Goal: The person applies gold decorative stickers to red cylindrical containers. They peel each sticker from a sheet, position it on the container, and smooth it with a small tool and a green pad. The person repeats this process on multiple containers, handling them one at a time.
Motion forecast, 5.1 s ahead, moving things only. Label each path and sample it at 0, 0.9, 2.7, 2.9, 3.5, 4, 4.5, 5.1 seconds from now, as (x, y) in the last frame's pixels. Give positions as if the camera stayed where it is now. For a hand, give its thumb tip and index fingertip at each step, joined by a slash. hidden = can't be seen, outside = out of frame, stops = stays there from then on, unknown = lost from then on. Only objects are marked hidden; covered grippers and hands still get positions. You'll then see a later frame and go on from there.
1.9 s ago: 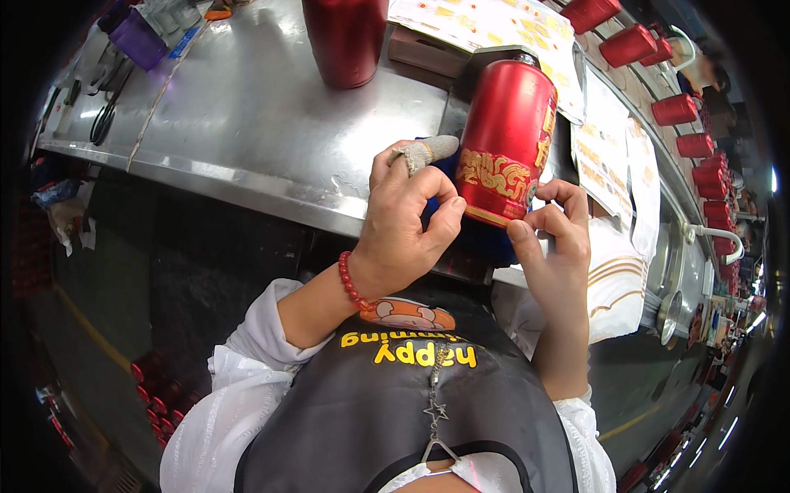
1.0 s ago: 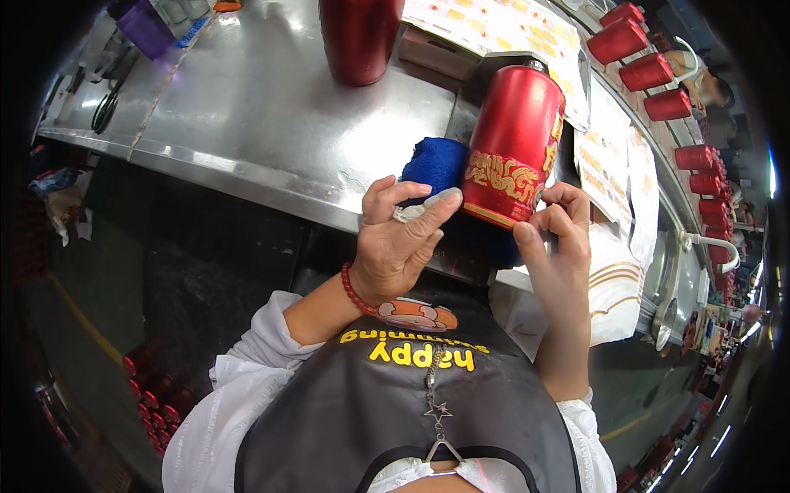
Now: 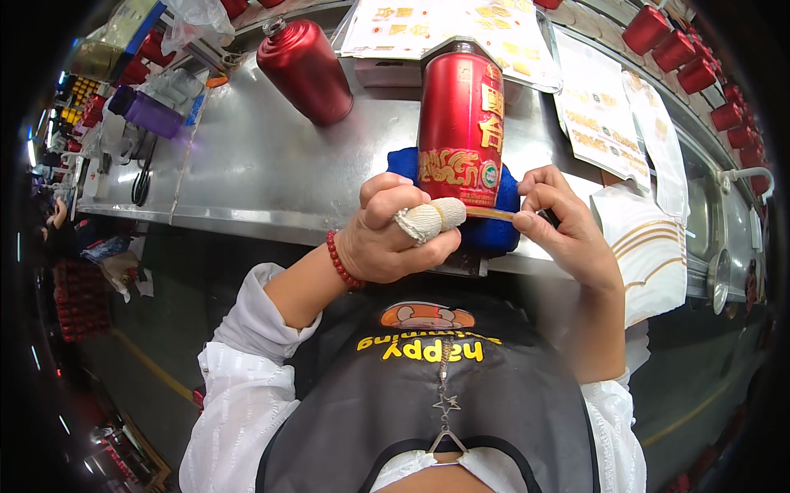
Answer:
thin gold sticker strip: (486, 213) (494, 213) (492, 212) (480, 211) stops
left hand: (438, 238)/(452, 239) (443, 226)/(460, 238) (437, 229)/(454, 237) (431, 228)/(448, 234) (427, 229)/(444, 236) (434, 226)/(450, 228) (447, 207)/(455, 137) (452, 211)/(444, 124)
right hand: (513, 223)/(529, 222) (516, 220)/(531, 224) (513, 218)/(530, 225) (511, 217)/(526, 224) (504, 216)/(520, 221) (502, 217)/(519, 217) (522, 223)/(531, 224) (543, 224)/(551, 230)

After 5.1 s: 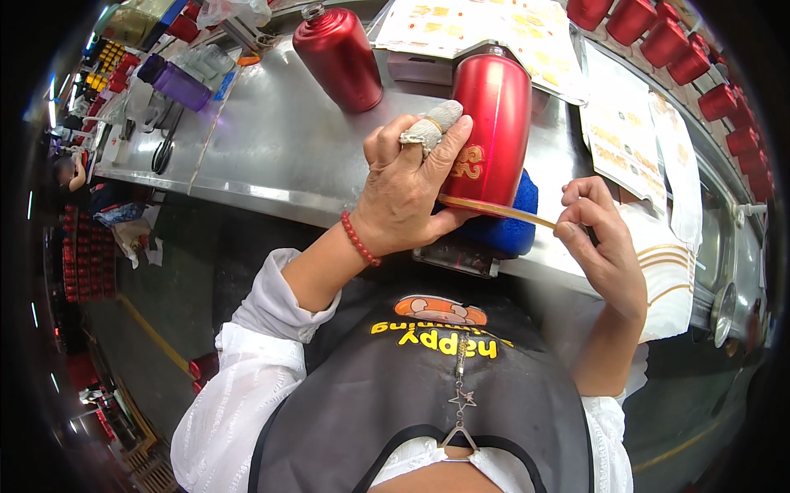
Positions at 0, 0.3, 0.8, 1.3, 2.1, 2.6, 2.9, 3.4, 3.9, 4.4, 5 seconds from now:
thin gold sticker strip: (494, 210) (489, 210) (493, 212) (495, 213) (467, 208) (472, 209) (480, 210) (486, 211) (490, 212) (480, 210) (481, 210)
left hand: (471, 209)/(472, 122) (477, 214)/(469, 121) (469, 211)/(451, 116) (477, 209)/(450, 115) (459, 215)/(431, 132) (455, 208)/(427, 124) (475, 203)/(434, 120) (486, 200)/(437, 116) (490, 203)/(444, 113) (466, 201)/(436, 122) (466, 195)/(443, 124)
right hand: (558, 231)/(566, 239) (544, 229)/(552, 233) (543, 234)/(548, 236) (536, 226)/(541, 228) (516, 226)/(525, 209) (499, 225)/(516, 176) (497, 225)/(513, 177) unknown

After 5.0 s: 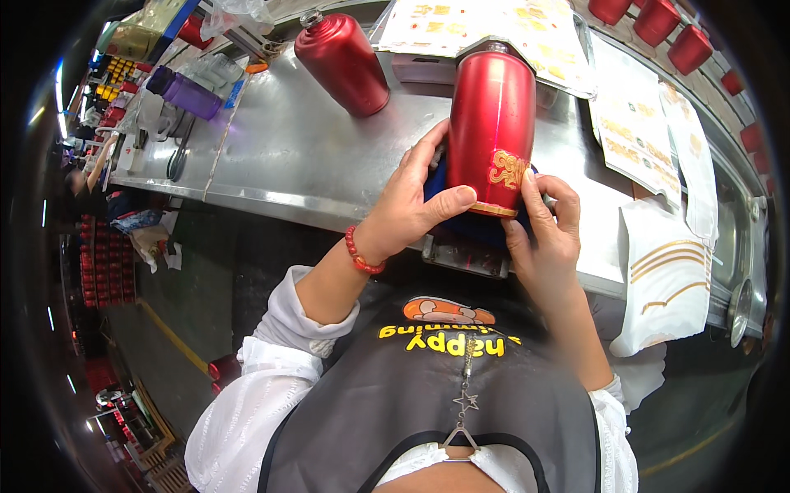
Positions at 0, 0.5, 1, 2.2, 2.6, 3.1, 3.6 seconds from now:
dark green smoothing pad: hidden (569, 233) (525, 255) hidden hidden hidden hidden
left hand: (471, 195)/(448, 124) (472, 208)/(443, 121) (484, 223)/(455, 115) (472, 197)/(457, 137) (464, 189)/(454, 136) (481, 217)/(458, 133) (475, 214)/(449, 128)
right hand: (509, 221)/(521, 175) (549, 228)/(554, 191) (526, 225)/(519, 213) (506, 209)/(521, 210) (508, 211)/(523, 214) (511, 209)/(527, 214) (519, 222)/(531, 222)

